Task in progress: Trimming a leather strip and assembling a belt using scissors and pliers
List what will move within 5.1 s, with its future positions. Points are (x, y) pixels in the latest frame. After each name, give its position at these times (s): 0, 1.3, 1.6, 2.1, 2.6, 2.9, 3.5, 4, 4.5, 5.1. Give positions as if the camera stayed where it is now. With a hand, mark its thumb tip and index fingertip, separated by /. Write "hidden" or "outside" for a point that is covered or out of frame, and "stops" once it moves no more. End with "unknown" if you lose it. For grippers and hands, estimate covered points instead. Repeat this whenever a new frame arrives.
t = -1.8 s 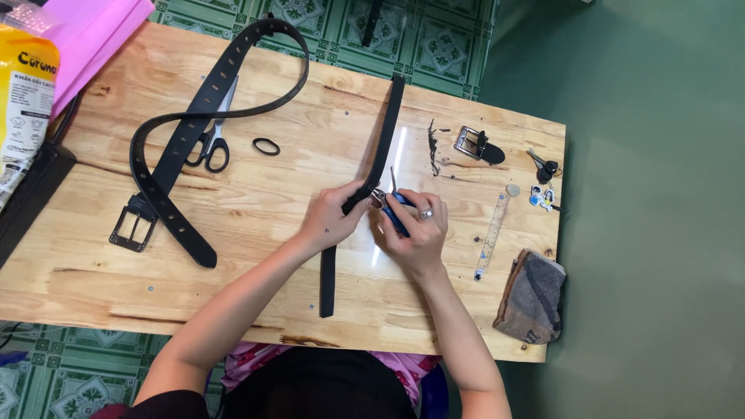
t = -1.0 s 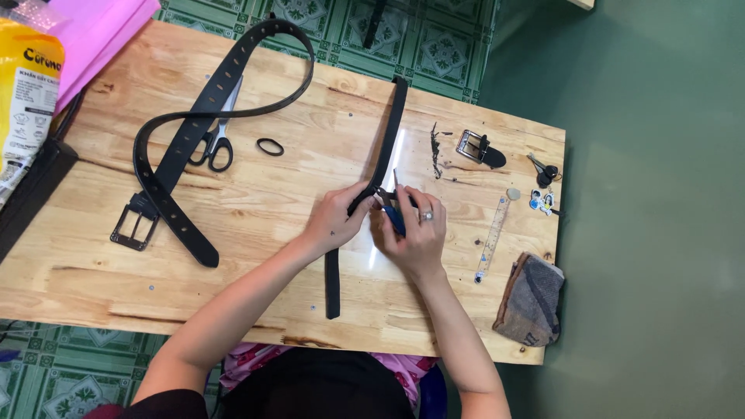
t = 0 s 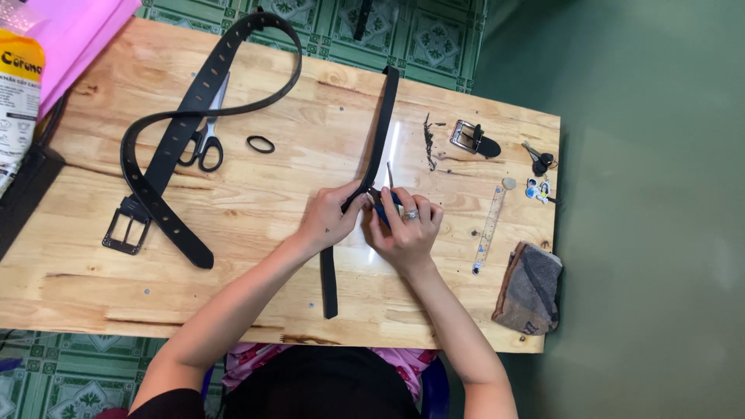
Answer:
black leather strip: (361, 191) (359, 190) (358, 190) (360, 190) (349, 187) (348, 188) (346, 189) (345, 189) (342, 194) (339, 194)
blue-handled cutting pliers: (384, 204) (388, 206) (387, 204) (385, 202) (373, 193) (366, 180) (379, 187) (436, 204) stops
green-handled screwdriver: (391, 182) (391, 182) (391, 182) (391, 182) (391, 182) (391, 182) (391, 182) (391, 182) (391, 182) (414, 205)
left hand: (362, 195)/(374, 184) (366, 191)/(376, 174) (363, 197)/(371, 173) (362, 192)/(372, 174) (346, 195)/(346, 177) (351, 196)/(342, 190) (349, 192)/(333, 155) (351, 187)/(353, 178) (350, 193)/(351, 185) (350, 189)/(347, 189)
right hand: (374, 207)/(381, 189) (378, 206)/(388, 188) (376, 206)/(380, 188) (374, 206)/(376, 189) (364, 204)/(363, 184) (359, 194)/(366, 187) (372, 199)/(371, 176) (424, 204)/(433, 190) (415, 217)/(406, 210) (426, 216)/(428, 207)

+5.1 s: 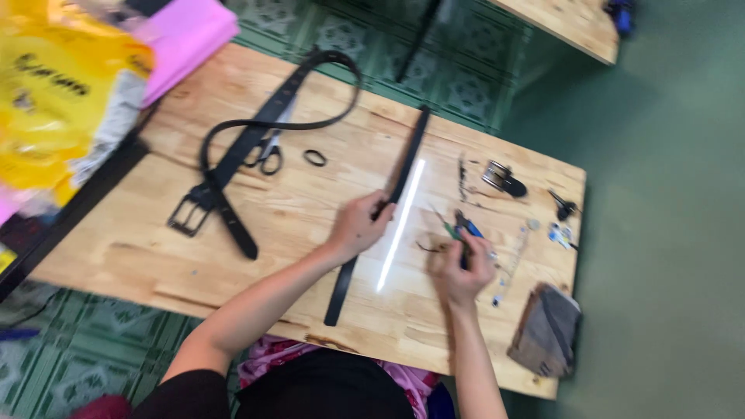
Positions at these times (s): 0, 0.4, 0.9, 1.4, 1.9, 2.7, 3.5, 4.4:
black leather strip: (382, 209) (377, 214) (382, 212) (380, 213) (386, 215) (418, 239) (420, 247) (439, 245)
green-handled screwdriver: (449, 228) (454, 227) (463, 227) (464, 228) (445, 243) (445, 252) (451, 256) (463, 257)
black-handled scissors: (271, 141) (271, 141) (271, 141) (271, 141) (271, 141) (271, 141) (271, 147) (384, 225)
left hand: (392, 206)/(390, 206) (388, 203)/(386, 218) (396, 212)/(392, 210) (397, 215)/(395, 204) (402, 214)/(386, 223) (417, 252)/(426, 246) (280, 182)/(262, 170) (364, 253)/(375, 219)
right hand: (458, 240)/(462, 232) (462, 247)/(466, 243) (470, 248)/(472, 245) (471, 248)/(476, 241) (441, 259)/(437, 235) (411, 261)/(434, 260) (419, 260)/(443, 262) (437, 253)/(457, 261)

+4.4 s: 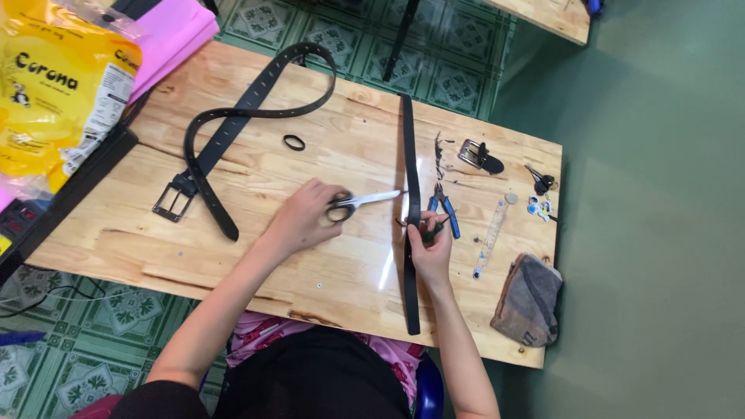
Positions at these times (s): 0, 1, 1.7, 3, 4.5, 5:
black leather strip: (413, 218) (383, 203) (381, 194) stops
green-handled screwdriver: (436, 228) (397, 226) (394, 227) (385, 236) (399, 192) (387, 187)
black-handled scissors: (359, 201) (389, 193) (389, 194) (391, 192) (370, 189) (370, 189)
left hand: (338, 226)/(346, 192) (372, 209)/(380, 186) (379, 217)/(382, 180) (364, 209)/(382, 184) (382, 204)/(383, 183) (383, 205)/(382, 182)
right hand: (412, 226)/(431, 232) (392, 226)/(396, 230) (366, 226)/(390, 223) (369, 245)/(382, 246) (398, 197)/(398, 195) (388, 187)/(394, 190)

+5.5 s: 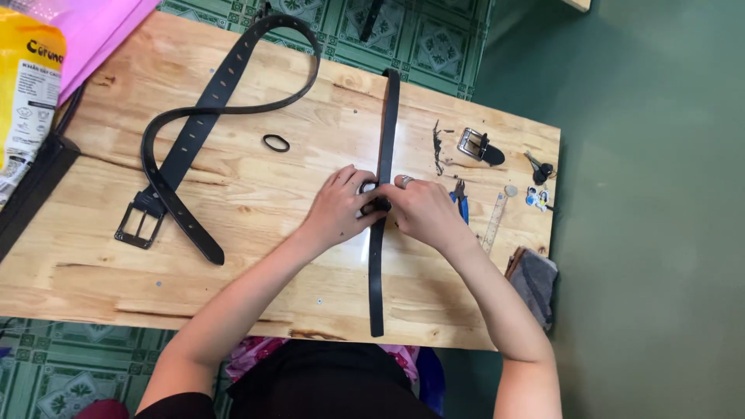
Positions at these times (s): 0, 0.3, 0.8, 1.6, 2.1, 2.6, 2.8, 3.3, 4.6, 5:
left hand: (383, 214)/(381, 191) (383, 214)/(378, 195) (383, 214)/(375, 197) (386, 217)/(383, 191) (383, 222)/(383, 187) (380, 216)/(382, 182) (379, 216)/(379, 179) (381, 215)/(381, 181) (383, 222)/(386, 166) (382, 223)/(384, 168)
right hand: (393, 198)/(389, 199) (389, 204)/(383, 198) (385, 197)/(372, 178) (395, 204)/(385, 203) (400, 200)/(399, 203) (399, 199)/(402, 210) (412, 201)/(407, 200) (400, 203)/(394, 205) (400, 199)/(403, 196) (394, 199)/(395, 197)

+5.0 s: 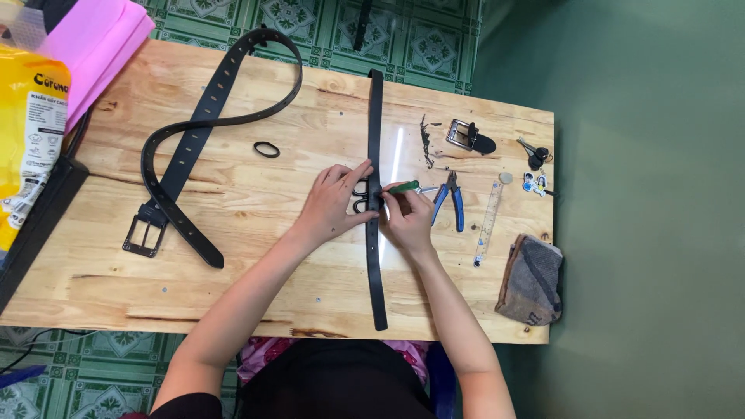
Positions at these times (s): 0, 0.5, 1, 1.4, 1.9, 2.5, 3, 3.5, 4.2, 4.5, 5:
black leather strip: (374, 200) (373, 202) (373, 200) (373, 198) (372, 198) (367, 211) (366, 216) (373, 213) stops
green-handled screwdriver: (399, 189) (393, 182) (411, 183) (399, 189) (383, 190) (376, 193) (368, 191) (391, 185) hidden hidden hidden
left hand: (374, 216)/(370, 161) (370, 216)/(370, 164) (373, 214)/(369, 167) (372, 214)/(369, 167) (372, 213)/(371, 167) (384, 216)/(385, 183) (386, 189)/(393, 183) (401, 189)/(401, 178) (376, 188)/(372, 195) (387, 193)/(379, 203) (383, 186)/(378, 188)
right hand: (382, 191)/(382, 189) (383, 190)/(384, 190) (392, 189)/(395, 189) (383, 192)/(387, 189) (376, 192)/(375, 193) (376, 196)/(375, 196) (364, 218)/(380, 211) (360, 224)/(366, 221) (358, 234)/(366, 216) (363, 236)/(368, 222) (363, 237)/(364, 216)

